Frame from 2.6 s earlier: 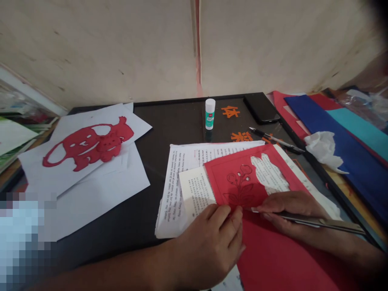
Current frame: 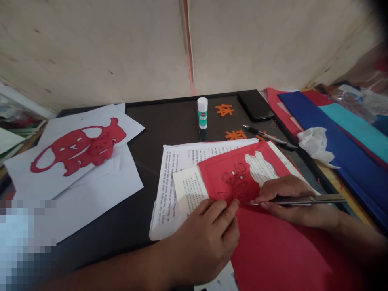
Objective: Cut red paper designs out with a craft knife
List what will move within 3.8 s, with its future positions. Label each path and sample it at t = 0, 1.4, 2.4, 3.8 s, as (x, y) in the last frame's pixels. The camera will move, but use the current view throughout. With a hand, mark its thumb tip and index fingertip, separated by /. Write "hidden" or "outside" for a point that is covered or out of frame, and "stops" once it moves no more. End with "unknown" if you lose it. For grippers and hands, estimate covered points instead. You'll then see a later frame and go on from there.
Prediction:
silver craft knife: (297, 200) (291, 187) (293, 188) (294, 183)
right hand: (262, 206)/(256, 207) (262, 201)/(257, 201) (265, 201)/(258, 201) (265, 196)/(260, 197)

